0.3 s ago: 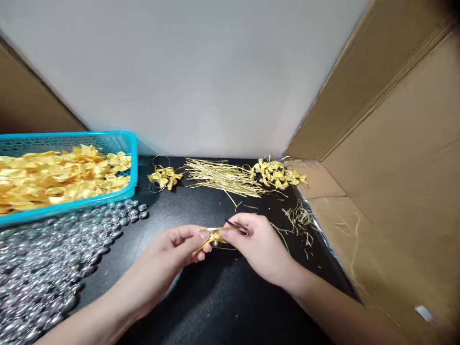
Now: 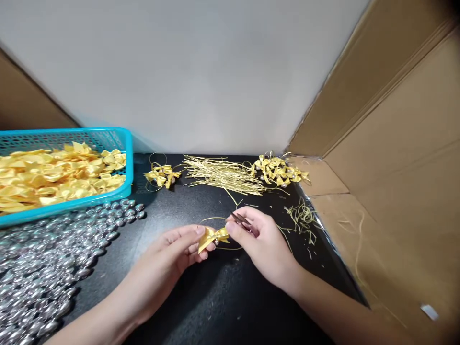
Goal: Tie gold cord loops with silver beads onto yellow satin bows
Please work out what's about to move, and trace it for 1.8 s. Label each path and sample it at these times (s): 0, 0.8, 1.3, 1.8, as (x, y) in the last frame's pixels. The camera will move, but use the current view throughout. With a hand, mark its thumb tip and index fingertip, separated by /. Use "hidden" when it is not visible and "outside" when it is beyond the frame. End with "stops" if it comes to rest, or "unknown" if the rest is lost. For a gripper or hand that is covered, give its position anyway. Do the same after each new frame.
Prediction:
left hand: (213, 230)/(214, 242) (199, 240)/(205, 237) (209, 237)/(207, 239) (214, 231)/(210, 248)
right hand: (224, 226)/(226, 227) (218, 237)/(218, 239) (223, 230)/(234, 242) (220, 236)/(236, 244)

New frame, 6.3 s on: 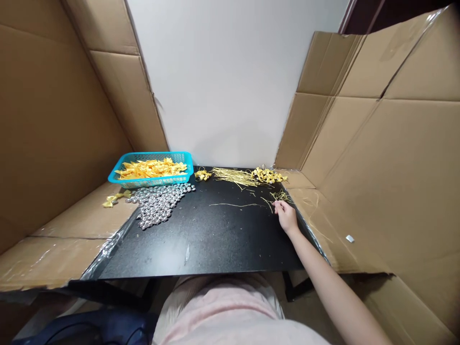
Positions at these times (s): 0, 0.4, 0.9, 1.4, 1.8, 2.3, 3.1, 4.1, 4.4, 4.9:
pink thread snips: (277, 202) (277, 206) (274, 206) (269, 209) (273, 209) (271, 209) (277, 180) (277, 180) (277, 180) hidden
yellow satin bow: hidden hidden hidden hidden hidden hidden (226, 138) (222, 152) (221, 153) (224, 168)
right hand: (276, 200)/(273, 209) (276, 200)/(274, 205) (271, 203)/(270, 205) (266, 205)/(265, 207) (270, 206)/(271, 208) (272, 209)/(270, 207) (226, 138)/(223, 162) (232, 149)/(229, 146) (224, 155)/(227, 159) (228, 169)/(229, 171)

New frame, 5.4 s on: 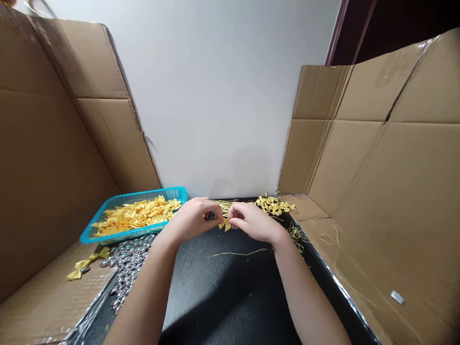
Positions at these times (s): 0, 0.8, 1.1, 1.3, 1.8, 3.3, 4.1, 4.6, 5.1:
yellow satin bow: (225, 223) (225, 231) (225, 249) (226, 236) (228, 222) (229, 210) (228, 204) (229, 203) (187, 228)
left hand: (220, 218)/(219, 224) (228, 227)/(221, 231) (232, 240)/(221, 243) (233, 227)/(225, 231) (230, 211)/(223, 218) (229, 211)/(221, 213) (220, 196)/(222, 204) (225, 203)/(220, 212) (185, 226)/(180, 237)
right hand: (231, 222)/(231, 224) (232, 230)/(233, 230) (231, 246)/(236, 244) (233, 230)/(238, 232) (232, 215)/(236, 220) (229, 209)/(232, 211) (231, 199)/(232, 204) (227, 202)/(229, 205) (229, 205)/(229, 211)

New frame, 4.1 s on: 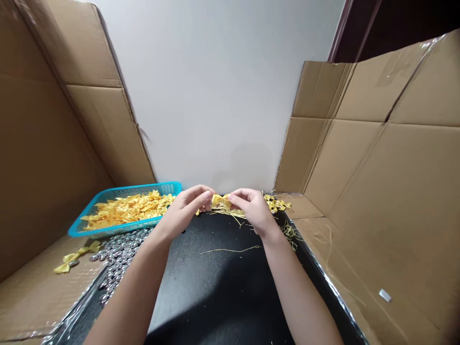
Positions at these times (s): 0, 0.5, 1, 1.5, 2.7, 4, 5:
yellow satin bow: (221, 201) (222, 200) (179, 224) (132, 250) stops
yellow satin bow: hidden hidden hidden hidden (220, 201) (219, 210) (219, 220)
left hand: (214, 193)/(216, 201) (219, 200)/(214, 209) (178, 222)/(173, 233) (149, 208)/(143, 210) (219, 199)/(216, 195) (214, 210)/(211, 215) (220, 217)/(221, 213)
right hand: (225, 196)/(226, 201) (221, 199)/(224, 202) (224, 202)/(224, 208) (230, 198)/(228, 201) (222, 201)/(225, 200) (225, 210)/(224, 214) (219, 210)/(218, 216)

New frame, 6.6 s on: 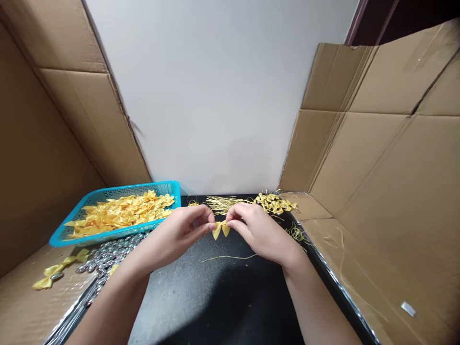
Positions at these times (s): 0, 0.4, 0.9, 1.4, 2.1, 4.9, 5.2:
yellow satin bow: (221, 227) (219, 227) (220, 219) (221, 212) (217, 207) (132, 253) (132, 253)
left hand: (217, 223)/(210, 232) (214, 223)/(209, 232) (223, 220)/(219, 214) (223, 218)/(217, 208) (224, 214)/(219, 217) (155, 215)/(156, 209) (162, 198)/(159, 197)
right hand: (228, 221)/(228, 229) (228, 220)/(228, 229) (228, 217)/(227, 222) (227, 208)/(228, 220) (224, 204)/(223, 210) (362, 234)/(364, 232) (287, 190)/(285, 192)

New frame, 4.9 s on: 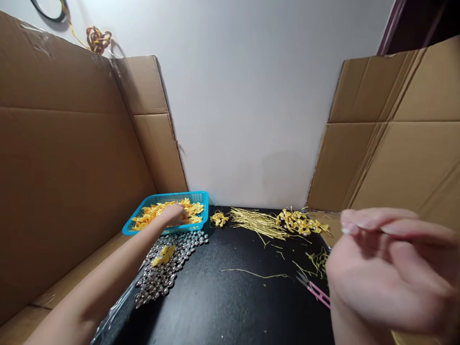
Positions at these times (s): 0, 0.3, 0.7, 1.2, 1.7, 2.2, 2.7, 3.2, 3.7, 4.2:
yellow satin bow: hidden (184, 203) (243, 234) (247, 238) (250, 238) (250, 258) (253, 255) (253, 260) (254, 271) (253, 260)
left hand: (188, 218)/(189, 214) (194, 205)/(192, 204) (243, 229)/(240, 234) (244, 232)/(242, 237) (249, 235)/(241, 241) (250, 252)/(245, 257) (250, 252)/(247, 254) (255, 249)/(250, 263) (259, 255)/(249, 269) (257, 246)/(245, 258)
right hand: (393, 269)/(391, 265) (301, 208)/(299, 209) (248, 232)/(248, 236) (257, 241)/(255, 245) (255, 242)/(259, 246) (258, 259)/(262, 266) (260, 258)/(265, 265) (260, 257)/(264, 264) (256, 274)/(268, 273) (258, 259)/(266, 261)

